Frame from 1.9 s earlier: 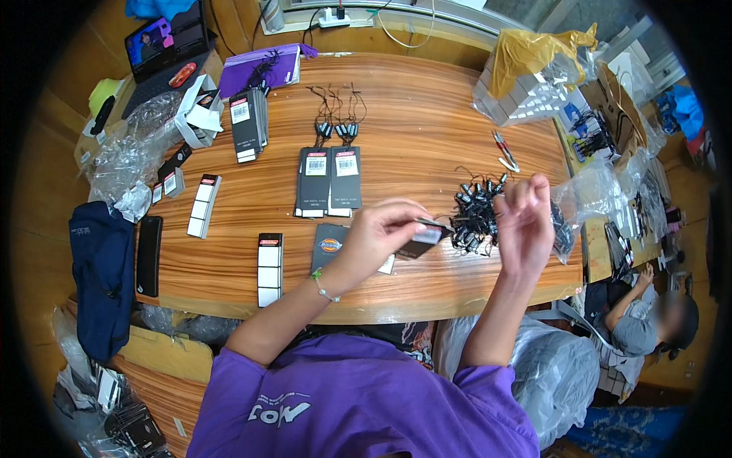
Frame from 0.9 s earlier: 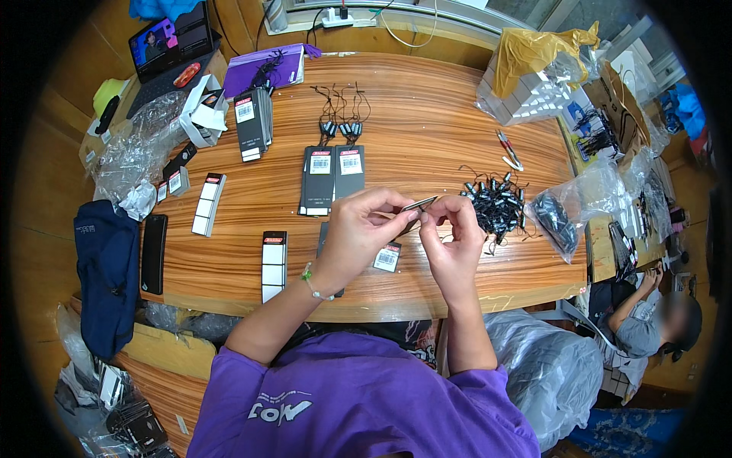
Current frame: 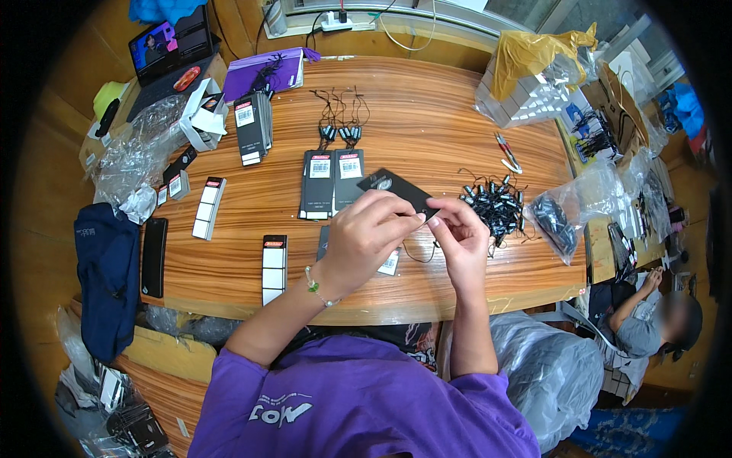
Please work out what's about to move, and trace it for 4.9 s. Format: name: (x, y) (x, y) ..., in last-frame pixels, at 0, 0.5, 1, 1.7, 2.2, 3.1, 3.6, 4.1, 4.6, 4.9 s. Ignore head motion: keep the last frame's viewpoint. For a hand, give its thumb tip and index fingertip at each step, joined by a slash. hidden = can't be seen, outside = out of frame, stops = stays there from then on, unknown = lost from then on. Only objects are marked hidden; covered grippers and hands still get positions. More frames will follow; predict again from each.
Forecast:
black hang tag with barcode label: (397, 191) (401, 188) (404, 212) (398, 184) (382, 203) (347, 192) (329, 197) (310, 209) (337, 199) (313, 208)
black string with plastic seal: (421, 252) (436, 244) (420, 222) (396, 186) (396, 202) hidden hidden (331, 200) (320, 215) (313, 223)
narrow tag with white squares: (273, 269) (273, 269) (273, 269) (273, 269) (272, 273) (288, 159) (289, 135) (288, 130) (289, 133) (280, 128)
left hand: (409, 228)/(419, 218) (414, 236)/(429, 227) (405, 213)/(409, 207) (345, 218)/(340, 181) (272, 268)/(264, 230) (317, 144)/(312, 126) (315, 150)/(312, 129) (312, 150)/(309, 130) (312, 150)/(313, 135) (306, 146)/(310, 130)
right hand: (431, 220)/(432, 203) (441, 210)/(436, 209) (512, 175)/(507, 171) (472, 105)/(468, 86) (420, 104)/(402, 91) (339, 135)/(346, 119) (339, 137)/(346, 124) (334, 130)/(350, 114) (332, 134)/(348, 115) (331, 135)/(338, 111)

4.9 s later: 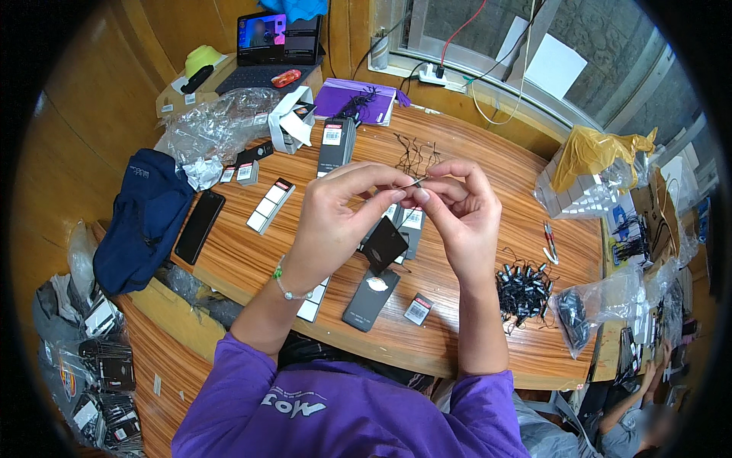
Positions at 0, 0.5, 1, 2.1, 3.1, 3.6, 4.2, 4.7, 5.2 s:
black hang tag with barcode label: (384, 246) (417, 247) (397, 242) (415, 216) (397, 237) (384, 252) (395, 247) (402, 220) (383, 229)
black string with plastic seal: (380, 259) (422, 250) (391, 244) (402, 199) (399, 203) (402, 211) (399, 216) (434, 149) (436, 174)
narrow tag with white squares: (411, 184) (414, 188) (405, 186) (412, 211) hidden hidden hidden (396, 227) (360, 268)
left hand: (398, 192)/(405, 181) (396, 194)/(400, 180) (392, 192)/(398, 183) (401, 204)/(391, 175) (390, 196)/(395, 191) (393, 201)/(397, 203) (396, 201)/(398, 205) (401, 199)/(392, 164) (388, 223)/(388, 177)
right hand: (420, 191)/(430, 171) (417, 191)/(417, 185) (413, 190)/(414, 186) (499, 166)/(488, 164) (412, 204)/(418, 199) (409, 218)/(415, 198) (403, 208)/(398, 192) (443, 163)/(425, 176) (452, 159)/(432, 160)

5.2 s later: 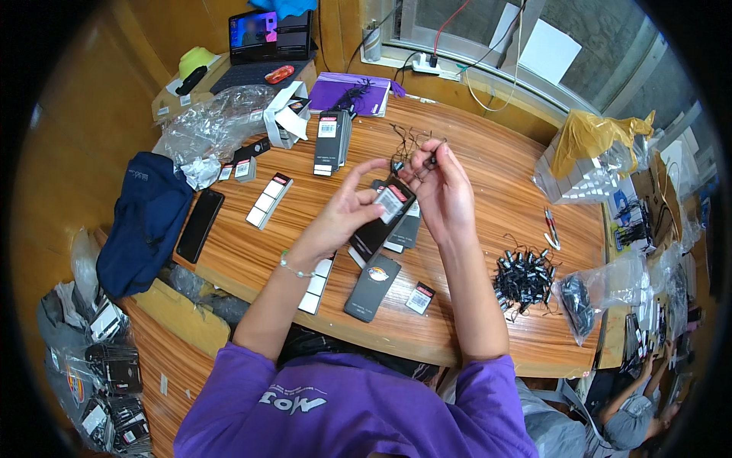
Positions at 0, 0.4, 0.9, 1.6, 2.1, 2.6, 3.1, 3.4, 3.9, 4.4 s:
black string with plastic seal: (432, 160) (399, 169) (401, 158) (397, 168) stops
narrow tag with white squares: (358, 256) (356, 242) (365, 240) hidden hidden hidden hidden hidden hidden hidden
black hang tag with logo: (373, 287) (373, 287) (373, 287) (373, 287) (371, 286) (370, 282) (400, 306) (402, 302) (405, 306) (423, 305)
small barcode tag: (420, 298) (420, 298) (420, 298) (420, 298) (422, 297) (425, 295) (406, 295) (406, 290) (410, 296) (428, 302)
black string with plastic seal: hidden hidden hidden hidden hidden hidden hidden hidden (498, 309) (523, 313)
left hand: (386, 211)/(385, 166) (373, 199)/(382, 176) (379, 200)/(381, 179) (376, 268)/(384, 237) (372, 285)/(372, 250) (370, 273)/(368, 246) (396, 293)/(397, 272) (394, 289)/(395, 265) (398, 294)/(401, 271) (416, 298)/(422, 286)
right hand: (448, 145)/(428, 147) (475, 97)/(459, 101) (429, 91)/(419, 99) (438, 250)/(447, 247) (425, 302)/(440, 286) (426, 297)/(433, 284) (422, 293)/(430, 277) (513, 315)/(513, 313) (504, 309)/(507, 307) (528, 311)/(531, 310)

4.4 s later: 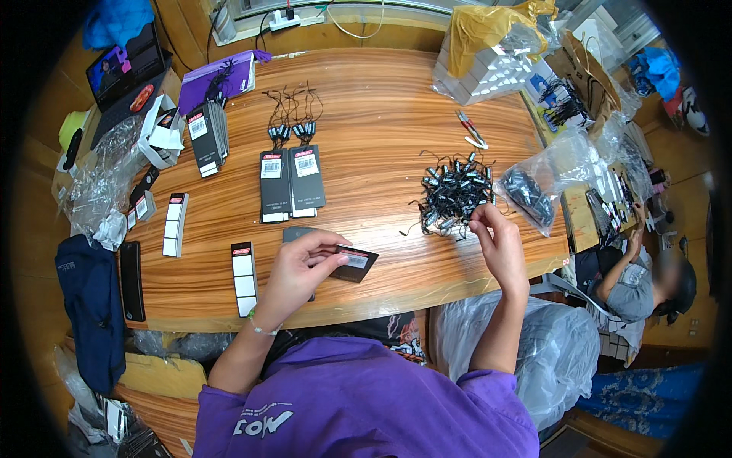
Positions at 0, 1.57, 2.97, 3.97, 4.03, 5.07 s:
black hang tag with logo: (351, 263) (399, 240) (389, 244) (235, 147) (234, 146) (239, 129)
small barcode tag: (353, 259) (402, 234) (398, 236) (239, 139) (236, 139) hidden
black string with plastic seal: (470, 227) (476, 205) (416, 221) (261, 167) (261, 168) (268, 183)
left hand: (344, 258)/(345, 243) (395, 230)/(399, 218) (391, 234)/(395, 221) (246, 148)/(232, 128) (240, 148)/(225, 130) (248, 150)/(239, 132)
right hand: (475, 223)/(478, 221) (483, 199)/(482, 190) (421, 206)/(407, 208) (270, 140)/(266, 135) (267, 146)/(267, 141) (263, 135)/(267, 143)

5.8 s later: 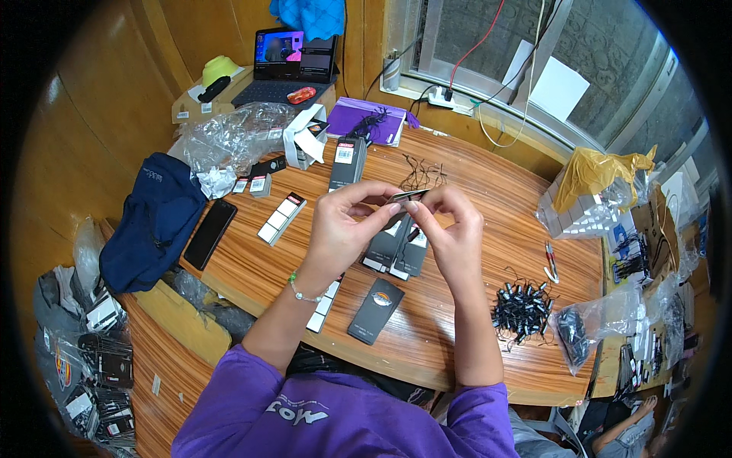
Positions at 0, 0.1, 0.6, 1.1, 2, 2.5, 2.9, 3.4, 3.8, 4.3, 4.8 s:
black hang tag with logo: (406, 198) (404, 203) (392, 223) (394, 217) (414, 220) (414, 230) (442, 264) (462, 245) (432, 249) (441, 239) (413, 231)
black string with plastic seal: (401, 247) (398, 249) (401, 246) (398, 252) (406, 248) (423, 249) (471, 244) (486, 220) (450, 235) (455, 232) (433, 210)
narrow tag with white squares: (324, 306) (324, 306) (324, 306) (324, 306) (324, 306) (324, 306) (324, 306) (323, 298) (401, 213) (436, 198) (441, 173)
left hand: (395, 207)/(397, 191) (393, 207)/(395, 191) (393, 209)/(393, 193) (393, 205)/(397, 193) (395, 217)/(406, 211) (402, 231)/(415, 224) (371, 250)/(375, 211) (324, 290)/(330, 262) (392, 198)/(389, 183) (442, 191)/(443, 179) (428, 194)/(438, 183)
right hand: (412, 204)/(423, 201) (414, 201)/(430, 194) (402, 207)/(413, 201) (405, 205)/(411, 201) (427, 203)/(420, 209) (492, 178)/(484, 179) (522, 193)/(511, 183) (521, 192)/(519, 167) (459, 196)/(466, 183) (461, 190)/(468, 185) (458, 184)/(450, 174)

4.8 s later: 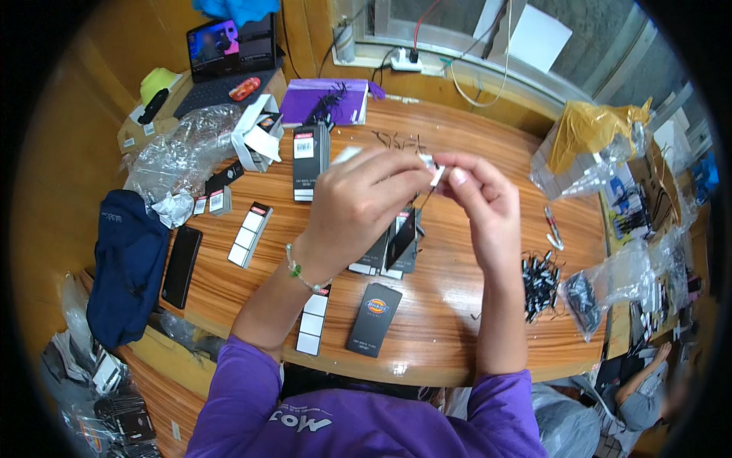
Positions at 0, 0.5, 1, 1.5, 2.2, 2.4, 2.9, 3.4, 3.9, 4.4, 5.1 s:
black hang tag with logo: (401, 239) (431, 208) (456, 222) (406, 176) (420, 214) (422, 245) (400, 227) (424, 242) (433, 210) (445, 226) (445, 231)
small barcode tag: hidden hidden (455, 209) hidden hidden hidden hidden (419, 227) (444, 196) (452, 220) (453, 219)
black string with plastic seal: (422, 208) (449, 207) (444, 198) (415, 163) (429, 179) (423, 192) (433, 192) (419, 162) (480, 137) (521, 181) (524, 166)
narrow tag with white squares: (432, 173) (447, 196) (436, 235) hidden hidden hidden hidden hidden (423, 201) hidden hidden
left hand: (413, 189)/(425, 175) (420, 194)/(431, 186) (439, 208)/(441, 178) (406, 163)/(412, 154) (407, 184)/(418, 172) (401, 190)/(412, 183) (413, 195)/(422, 182) (404, 166)/(408, 156) (432, 199)/(422, 140) (432, 217)/(441, 161) (433, 211)/(444, 155)
right hand: (451, 172)/(437, 158) (535, 154)/(527, 148) (541, 157)/(535, 150) (539, 163)/(530, 153) (444, 189)/(454, 166) (438, 199)/(446, 171) (447, 188)/(436, 167) (422, 176)/(401, 192) (502, 150)/(462, 147) (542, 189)/(503, 213) (543, 170)/(510, 204)

